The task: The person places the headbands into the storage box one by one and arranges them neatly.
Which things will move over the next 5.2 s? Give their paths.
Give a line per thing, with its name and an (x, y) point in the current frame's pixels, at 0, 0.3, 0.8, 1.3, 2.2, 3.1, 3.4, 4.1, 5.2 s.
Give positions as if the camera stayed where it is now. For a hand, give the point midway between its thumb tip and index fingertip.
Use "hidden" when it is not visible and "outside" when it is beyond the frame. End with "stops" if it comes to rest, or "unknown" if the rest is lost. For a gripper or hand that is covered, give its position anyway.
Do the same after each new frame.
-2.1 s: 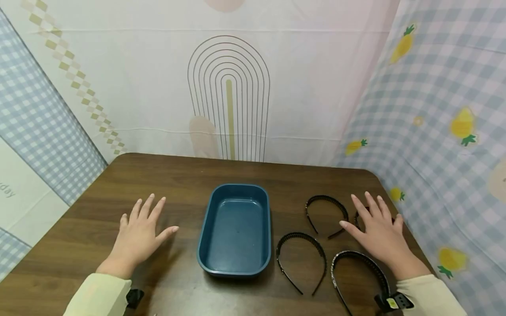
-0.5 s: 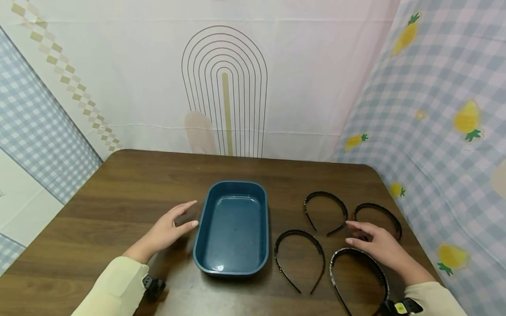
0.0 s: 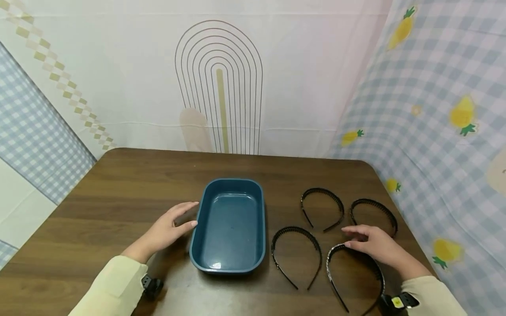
black headband with silver rhinestones: (355, 275) (355, 275) (355, 274) (353, 273) (337, 251) (295, 221) (283, 213) (254, 210) (230, 214)
right hand: (343, 237) (346, 240) (350, 246) (350, 247) (339, 227) (305, 199) (293, 193) (263, 187) (239, 191)

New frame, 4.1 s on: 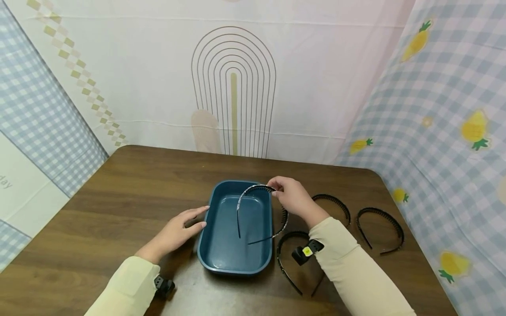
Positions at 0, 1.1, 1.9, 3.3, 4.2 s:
black headband with silver rhinestones: (263, 212) (238, 215) (236, 224) (237, 231) (237, 230)
right hand: (272, 190) (247, 193) (245, 201) (243, 205) (244, 193)

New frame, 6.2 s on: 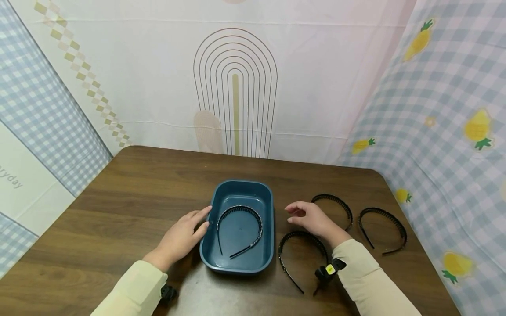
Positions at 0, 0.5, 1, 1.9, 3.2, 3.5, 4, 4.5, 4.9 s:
black toothed headband with beads: (304, 260) (304, 260) (303, 260) (303, 260) (303, 250) (299, 246) (287, 238) (273, 227) (262, 220)
right hand: (289, 214) (294, 224) (296, 231) (300, 235) (302, 223) (300, 219) (291, 210) (279, 201) (270, 195)

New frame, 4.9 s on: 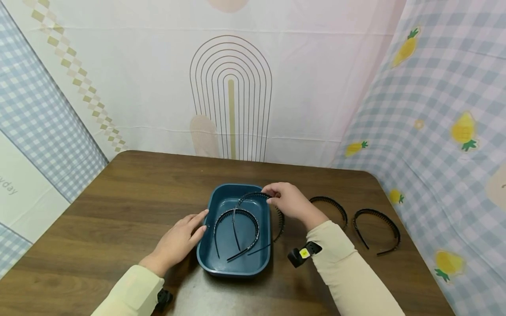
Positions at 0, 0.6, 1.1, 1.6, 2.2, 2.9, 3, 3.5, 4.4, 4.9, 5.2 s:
black toothed headband with beads: (259, 222) (244, 221) (239, 226) (238, 230) (237, 234) (235, 236) stops
right hand: (266, 197) (253, 197) (247, 201) (245, 206) (243, 211) (244, 212) (244, 211) (244, 207) (256, 191) (268, 192) (279, 194)

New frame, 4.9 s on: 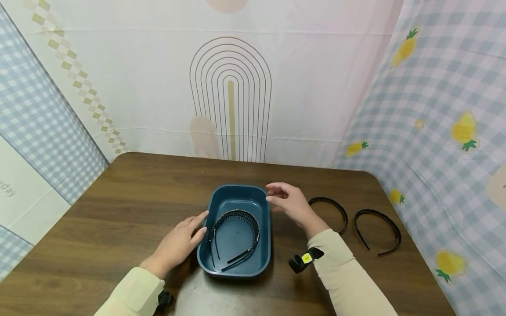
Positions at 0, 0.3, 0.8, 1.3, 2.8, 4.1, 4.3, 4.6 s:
right hand: (268, 193) (279, 194) (292, 197) (308, 198) (357, 205) (379, 214) (381, 215) (384, 216)

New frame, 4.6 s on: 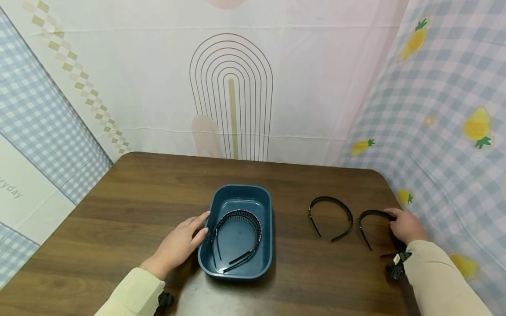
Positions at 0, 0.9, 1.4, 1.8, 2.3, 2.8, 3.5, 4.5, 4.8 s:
black toothed headband: (382, 232) (382, 227) (370, 216) (356, 211) (336, 208) (315, 208) (290, 210) (251, 218) (241, 222)
right hand: (391, 216) (395, 213) (387, 207) (374, 203) (353, 200) (331, 198) (304, 195) (265, 197) (256, 200)

